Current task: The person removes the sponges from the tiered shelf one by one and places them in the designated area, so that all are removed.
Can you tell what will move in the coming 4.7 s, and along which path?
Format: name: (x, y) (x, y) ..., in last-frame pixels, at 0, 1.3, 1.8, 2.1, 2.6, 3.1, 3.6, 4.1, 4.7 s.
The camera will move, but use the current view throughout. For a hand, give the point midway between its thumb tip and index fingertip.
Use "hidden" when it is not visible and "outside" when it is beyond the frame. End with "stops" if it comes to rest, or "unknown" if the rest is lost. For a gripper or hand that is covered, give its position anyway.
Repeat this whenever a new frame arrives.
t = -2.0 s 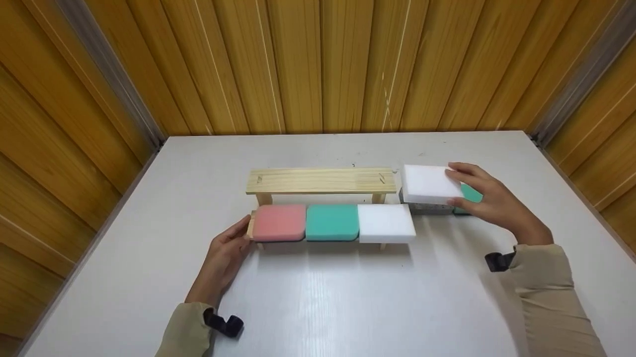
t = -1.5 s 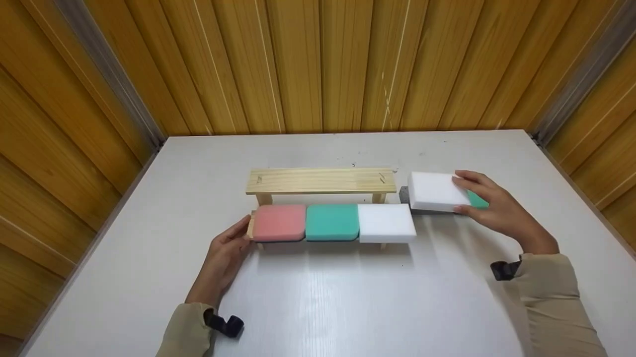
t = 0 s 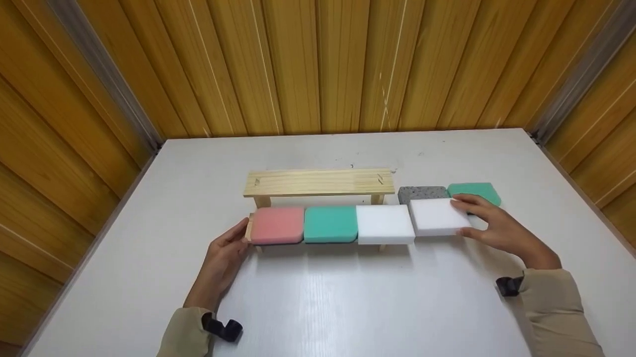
white sponge: (439, 216) (436, 224) (437, 224) (436, 225) (430, 225) stops
right hand: (460, 220) (455, 227) (455, 228) (454, 229) (453, 225) (450, 216) (439, 217) (427, 217) (409, 223)

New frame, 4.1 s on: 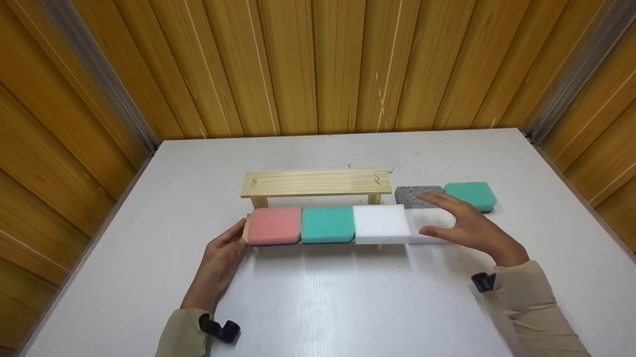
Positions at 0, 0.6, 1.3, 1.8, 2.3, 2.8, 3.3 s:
right hand: (424, 217) (406, 223) (393, 227) (391, 228) (392, 228) (396, 228) (404, 226)

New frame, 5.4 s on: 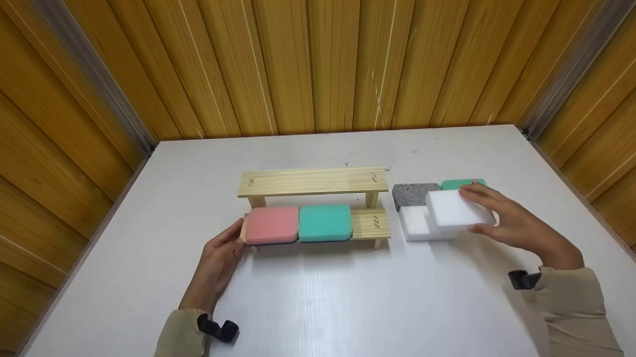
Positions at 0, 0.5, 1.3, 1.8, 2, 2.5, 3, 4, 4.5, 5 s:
white sponge: (461, 209) (478, 211) (486, 215) (483, 217) (483, 217) (480, 219) (478, 222) (478, 223) (473, 227) (473, 227)
right hand: (470, 214) (488, 213) (499, 218) (498, 221) (497, 222) (493, 224) (490, 227) (490, 225) (489, 214) (474, 208)

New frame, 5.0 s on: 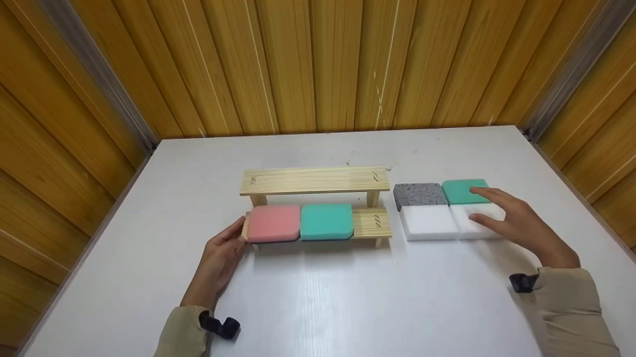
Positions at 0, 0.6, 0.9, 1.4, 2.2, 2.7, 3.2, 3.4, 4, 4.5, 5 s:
right hand: (475, 208) (458, 201) (443, 199) (415, 200) (378, 210) (358, 218) (344, 223) stops

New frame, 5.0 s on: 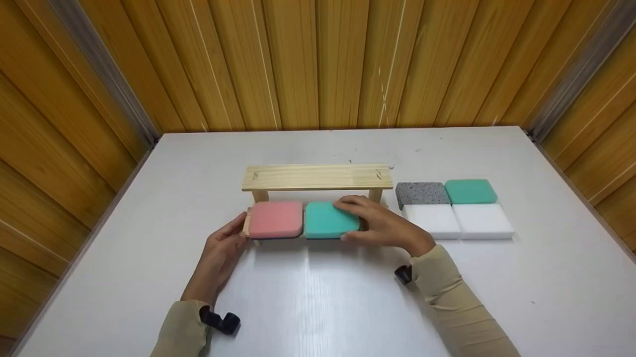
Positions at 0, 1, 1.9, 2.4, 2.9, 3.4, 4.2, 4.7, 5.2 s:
green sponge with dark scouring pad: (332, 220) (348, 226) (369, 232) (382, 233) (397, 234) (411, 236) (428, 239) (437, 242) (442, 244)
right hand: (344, 224) (358, 230) (380, 235) (393, 236) (407, 237) (418, 240) (436, 244) (445, 248) (451, 249)

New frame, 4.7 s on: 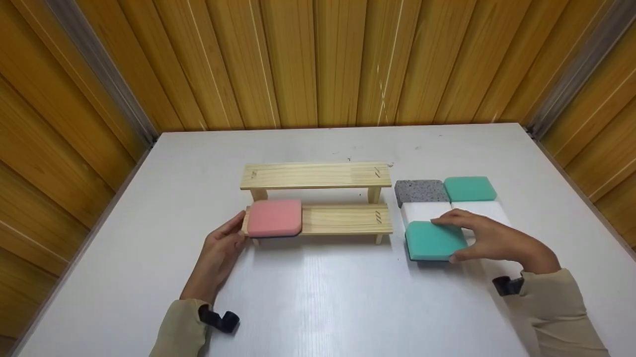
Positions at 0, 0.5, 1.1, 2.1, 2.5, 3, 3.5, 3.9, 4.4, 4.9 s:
right hand: (444, 246) (450, 247) (452, 253) (448, 253) (449, 253) (448, 246) (437, 229) (423, 219) (400, 212) (374, 210)

